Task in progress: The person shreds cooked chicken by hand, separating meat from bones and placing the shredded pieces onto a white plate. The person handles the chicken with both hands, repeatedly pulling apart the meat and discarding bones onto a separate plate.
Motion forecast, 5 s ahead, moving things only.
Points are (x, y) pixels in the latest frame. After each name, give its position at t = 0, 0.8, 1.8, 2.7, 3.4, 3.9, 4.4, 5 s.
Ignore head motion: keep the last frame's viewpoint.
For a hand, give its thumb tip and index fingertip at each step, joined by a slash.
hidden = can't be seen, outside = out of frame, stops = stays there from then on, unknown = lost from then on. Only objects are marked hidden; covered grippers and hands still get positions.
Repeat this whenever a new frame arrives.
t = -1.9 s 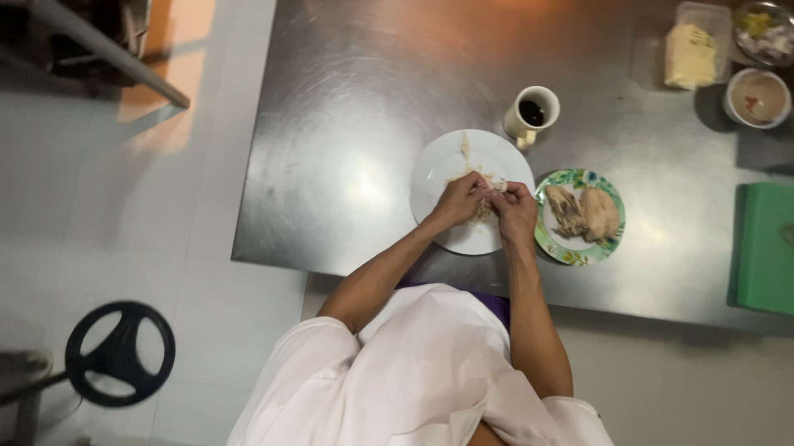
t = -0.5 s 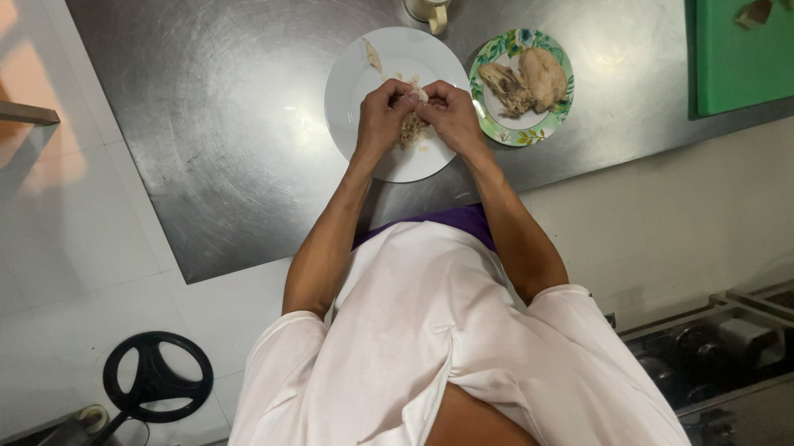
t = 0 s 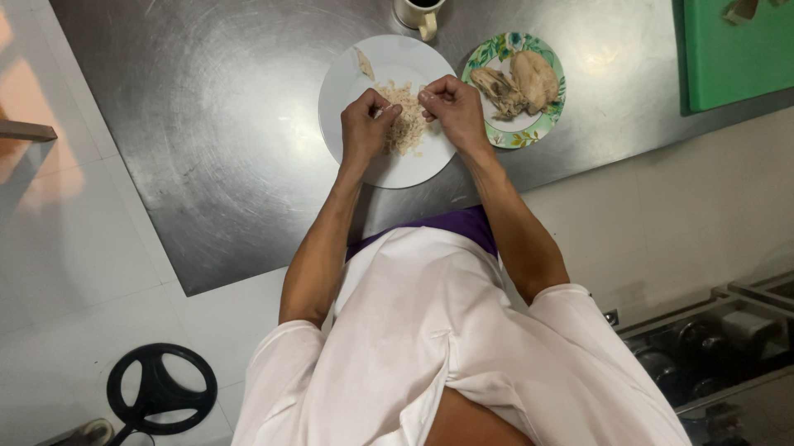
small piece of cooked chicken: (426, 99) (411, 98) (404, 108) (410, 111) (402, 110) hidden hidden hidden
long strip of cooked chicken: (363, 62) (363, 62) (363, 62) (363, 62) (363, 62) (363, 62) (363, 62) (394, 79)
left hand: (398, 107)/(390, 114) (395, 98)/(389, 110) (395, 106)/(387, 109) (395, 107)/(390, 113) (398, 104)/(402, 111) (404, 115)/(396, 120) (395, 117)/(395, 117) (362, 69)/(367, 62)
right hand: (421, 95)/(422, 96) (421, 96)/(417, 91) (410, 106)/(415, 111) (414, 99)/(414, 109) (406, 117)/(405, 111) (420, 105)/(421, 108) (416, 111)/(417, 104) (418, 120)/(418, 99)

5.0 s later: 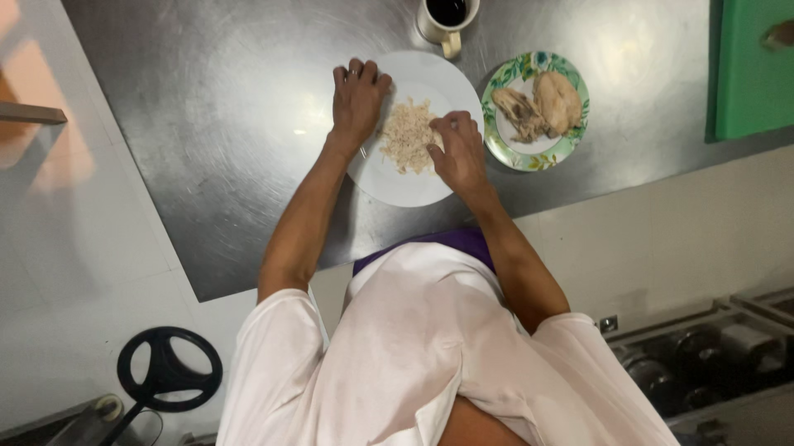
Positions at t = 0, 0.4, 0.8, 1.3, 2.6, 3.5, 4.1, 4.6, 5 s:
long strip of cooked chicken: (412, 97) (433, 113) (445, 109) (442, 111) (439, 104) (433, 122) (433, 115) (432, 118) (433, 107)
left hand: (379, 88)/(386, 82) (420, 124)/(424, 110) (425, 137)/(427, 120) (414, 128)/(406, 128) (414, 124)/(412, 117) (417, 147)/(408, 138) (415, 130)/(414, 130) (409, 133)/(398, 143) (405, 127)/(402, 126)
right hand: (432, 147)/(434, 126) (429, 123)/(430, 116) (430, 117)/(431, 119) (429, 122)/(426, 116) (436, 117)/(438, 101) (420, 137)/(419, 133) (419, 134)/(426, 118) (426, 136)/(426, 121) (435, 121)/(434, 109)

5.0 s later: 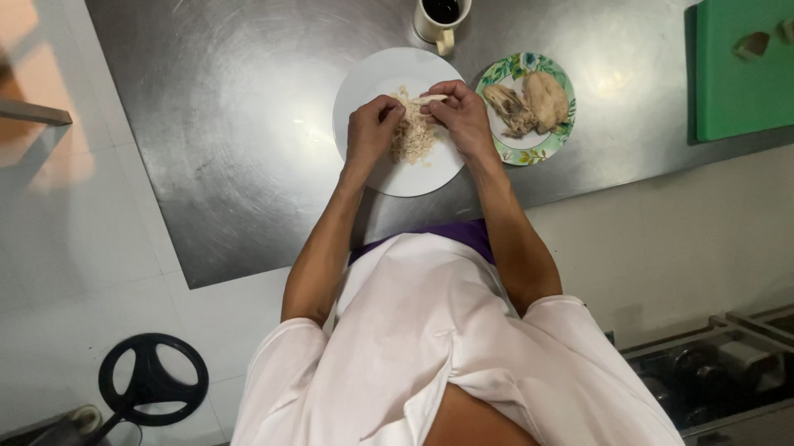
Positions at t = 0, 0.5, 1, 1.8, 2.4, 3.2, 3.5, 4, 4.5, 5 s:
long strip of cooked chicken: (429, 99) (420, 106) (424, 100) (421, 106) (426, 101) (435, 108) stops
left hand: (403, 111)/(399, 111) (412, 105)/(409, 111) (407, 106)/(411, 100) (417, 106)/(417, 107) (419, 110)/(420, 107) (413, 104)/(395, 120) (409, 120)/(401, 119) (406, 117)/(406, 120) (408, 133)/(401, 121) (401, 110)/(400, 115)
right hand: (432, 103)/(431, 92) (416, 115)/(416, 98) (434, 102)/(428, 93) (422, 115)/(424, 99) (429, 105)/(430, 98) (426, 111)/(434, 104) (433, 108)/(440, 100) (423, 115)/(424, 110) (435, 112)/(435, 105) (429, 114)/(432, 108)

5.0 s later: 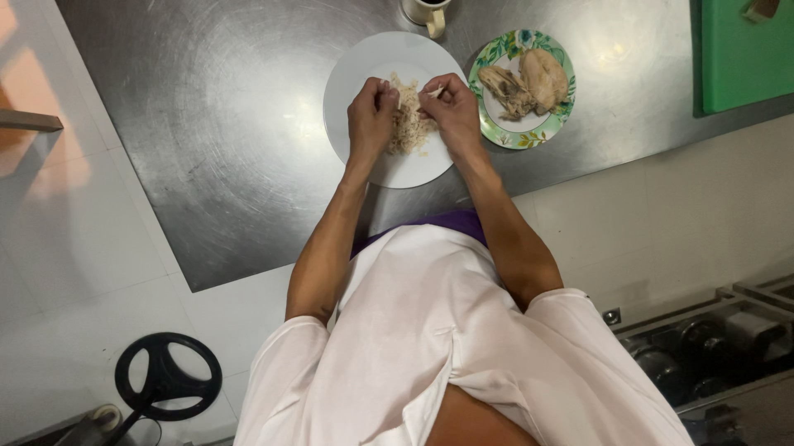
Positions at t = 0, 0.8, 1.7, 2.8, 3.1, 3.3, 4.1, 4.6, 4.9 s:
long strip of cooked chicken: (431, 95) (422, 97) (421, 98) (424, 101) (420, 102) (423, 103) (409, 92) (406, 92) (402, 89)
left hand: (393, 93)/(392, 99) (410, 102)/(411, 95) (402, 105)/(401, 99) (406, 105)/(402, 110) (410, 106)/(407, 104) (398, 103)/(386, 106) (403, 97)/(404, 91) (399, 94)/(392, 97) (400, 95)/(397, 86)
right hand: (422, 96)/(425, 89) (420, 93)/(417, 90) (416, 102)/(419, 93) (417, 98)/(422, 100) (411, 106)/(409, 112) (420, 114)/(411, 98) (411, 96)/(414, 90) (401, 99)/(410, 96) (410, 86)/(405, 84)

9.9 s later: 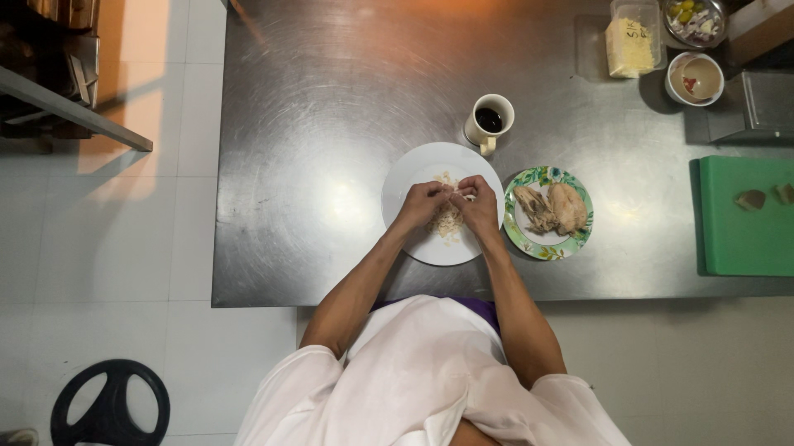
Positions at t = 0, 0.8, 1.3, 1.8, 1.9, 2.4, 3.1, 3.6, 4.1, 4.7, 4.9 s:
left hand: (447, 195)/(449, 191) (441, 190)/(441, 185) (449, 188)/(453, 188) (449, 192)/(447, 187) (448, 189)/(446, 190) (446, 179)/(441, 185) (424, 194)/(428, 190) (449, 202)/(448, 196) (448, 197)/(448, 199) (439, 205)/(438, 204) (442, 208)/(439, 206)
right hand: (452, 197)/(460, 187) (455, 195)/(454, 186) (450, 191)/(458, 192) (452, 198)/(449, 186) (452, 195)/(451, 188) (453, 190)/(453, 190) (472, 201)/(467, 192) (461, 202)/(459, 193) (454, 199)/(456, 198) (461, 205)/(461, 200) (450, 205)/(448, 198)

